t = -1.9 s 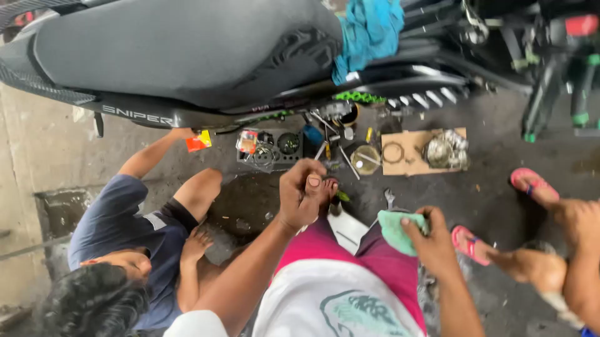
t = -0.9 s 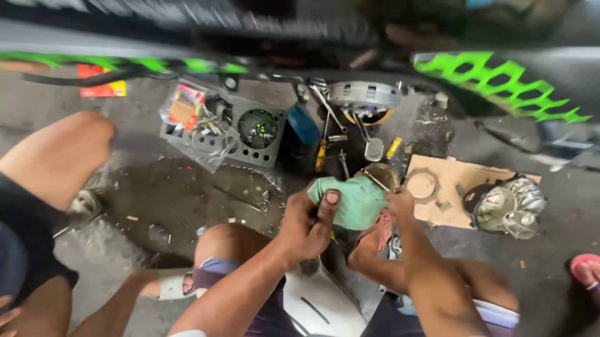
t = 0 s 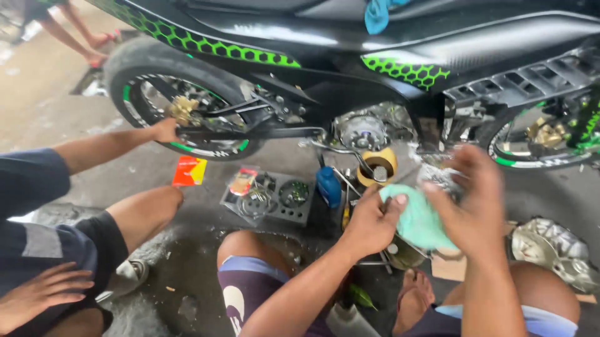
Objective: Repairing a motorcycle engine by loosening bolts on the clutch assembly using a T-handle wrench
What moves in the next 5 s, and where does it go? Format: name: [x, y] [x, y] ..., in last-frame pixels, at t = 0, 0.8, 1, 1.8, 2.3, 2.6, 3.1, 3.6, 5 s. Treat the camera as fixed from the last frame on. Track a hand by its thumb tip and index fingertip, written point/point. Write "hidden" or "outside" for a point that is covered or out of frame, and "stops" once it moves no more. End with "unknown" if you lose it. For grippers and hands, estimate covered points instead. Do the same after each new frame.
green cloth pad with red underside: [419, 218] [391, 173] [330, 194] [299, 232] stops
long T-handle wrench: hidden [375, 224] [402, 213] [400, 198] [398, 205] [401, 202] [396, 205] stops
double-ended ring spanner: hidden [375, 141] [321, 155] [260, 191] [308, 163] [308, 125] [315, 126] [305, 124] [324, 143]
left hand: [403, 198]/[382, 219] [365, 182]/[392, 162] [327, 179]/[323, 181] [259, 214]/[251, 216] [291, 165]/[302, 152] [318, 137]/[322, 141] [327, 132]/[330, 136] [319, 126]/[318, 137] [329, 146]/[328, 126]
right hand: [427, 184]/[459, 150] [400, 277]/[395, 263] [413, 276]/[405, 261] [407, 259]/[407, 251] [407, 266]/[407, 255] [409, 264]/[409, 254] [406, 265]/[404, 256] stops

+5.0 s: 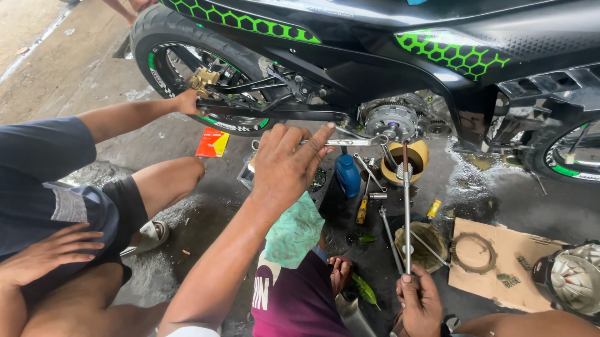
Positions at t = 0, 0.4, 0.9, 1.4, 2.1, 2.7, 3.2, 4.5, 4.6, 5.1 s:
long T-handle wrench: [407, 211] [402, 214] [396, 232] [408, 215] [391, 211] [391, 203] [392, 205] [392, 206] [392, 205] [383, 201]
double-ended ring spanner: [323, 142] [352, 135] [373, 148] [357, 138] [353, 134] [356, 137] stops
left hand: [329, 146]/[329, 123] [355, 146]/[352, 138] [387, 151]/[391, 154] [380, 145]/[361, 143] [378, 143]/[358, 145] [376, 142]/[361, 143] [385, 152]/[370, 138] [390, 151]/[366, 146] [390, 151]/[366, 146] [377, 148]/[368, 141]
right hand: [408, 278]/[410, 266] [405, 279]/[404, 269] [394, 287]/[402, 264] [404, 278]/[399, 269] [392, 266]/[386, 261] [393, 258]/[388, 251] [394, 260]/[388, 254] [394, 259]/[388, 251] [391, 258]/[386, 250] [378, 252]/[369, 249]

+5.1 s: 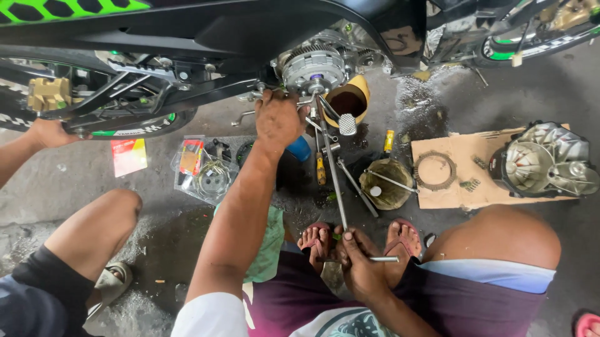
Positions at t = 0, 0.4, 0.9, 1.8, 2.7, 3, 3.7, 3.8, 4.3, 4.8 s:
double-ended ring spanner: [279, 108] [290, 106] stops
left hand: [307, 110]/[294, 104] [301, 105]/[287, 109] [303, 105]/[288, 111] [304, 102]/[286, 113] [306, 100]/[291, 116] stops
right hand: [346, 233]/[336, 231] [340, 231]/[332, 245] [340, 233]/[330, 241] [341, 230]/[327, 231] [339, 231]/[326, 231] [339, 232]/[328, 218] [342, 231]/[331, 216] [339, 233]/[328, 219] [342, 238]/[337, 230] [341, 231]/[342, 247]

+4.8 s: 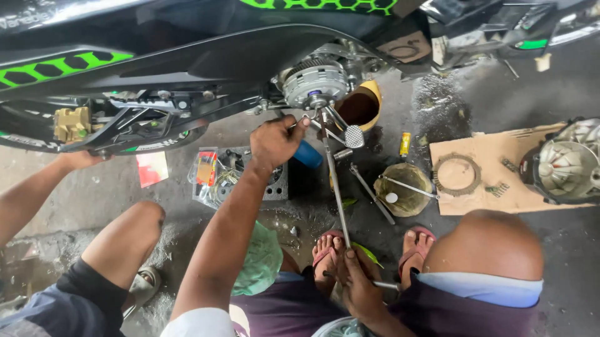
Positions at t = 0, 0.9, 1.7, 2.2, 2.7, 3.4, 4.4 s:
right hand: [349, 252]/[350, 269] [349, 254]/[336, 250] [348, 254]/[335, 250] [349, 253]/[342, 268] [350, 254]/[335, 254] [351, 254]/[349, 273] [349, 252]/[342, 266]

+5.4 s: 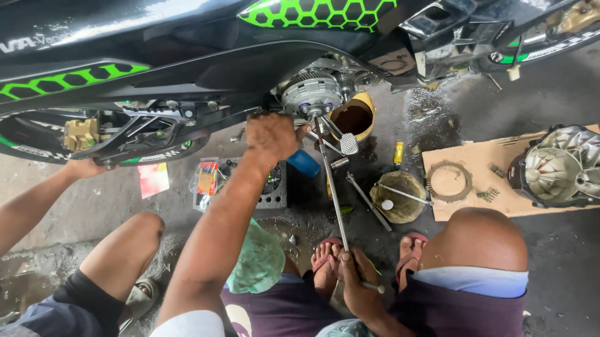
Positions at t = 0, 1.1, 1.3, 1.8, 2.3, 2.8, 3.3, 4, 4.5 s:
double-ended ring spanner: [296, 128] [291, 127] [289, 129] [289, 129] [294, 132] [297, 131] [302, 135] [303, 149] [301, 164]
left hand: [313, 129]/[284, 139] [289, 123]/[264, 147] [288, 117]/[267, 116] [286, 119]/[264, 134] [293, 130]/[280, 139] [297, 132]/[283, 141] [299, 139]/[301, 143] [295, 157]/[301, 163] [297, 171]/[296, 168]
right hand: [345, 256]/[333, 256] [342, 253]/[331, 248] [346, 257]/[335, 256] [344, 255]/[337, 258] [346, 258]/[341, 265] [344, 258]/[340, 261] [343, 256]/[335, 248] [343, 257]/[339, 267] [355, 253]/[349, 256]

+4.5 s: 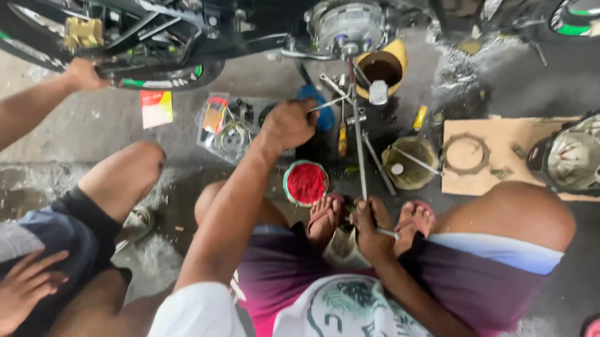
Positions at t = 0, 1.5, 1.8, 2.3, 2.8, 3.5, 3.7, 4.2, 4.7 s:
long T-handle wrench: [359, 140] [354, 155] [354, 153] [353, 156] [360, 168] [383, 200] [382, 192] [370, 178] [364, 172]
double-ended ring spanner: [321, 107] [347, 98] [348, 100] [351, 105] [355, 111] [310, 113] [313, 128] [325, 149] hidden
left hand: [315, 113]/[314, 111] [355, 62]/[357, 61] [347, 68]/[355, 62] [352, 68]/[358, 65] [347, 81]/[362, 80] [270, 58]/[284, 63] [298, 69]/[307, 70] [342, 86]/[344, 91] [354, 80]/[362, 78]
right hand: [363, 203]/[356, 205] [357, 212]/[347, 213] [358, 209]/[348, 214] [357, 210]/[349, 213] [361, 224]/[356, 224] [414, 259]/[407, 236] [408, 230]/[411, 222] [372, 180]/[377, 178] [361, 100]/[359, 103]

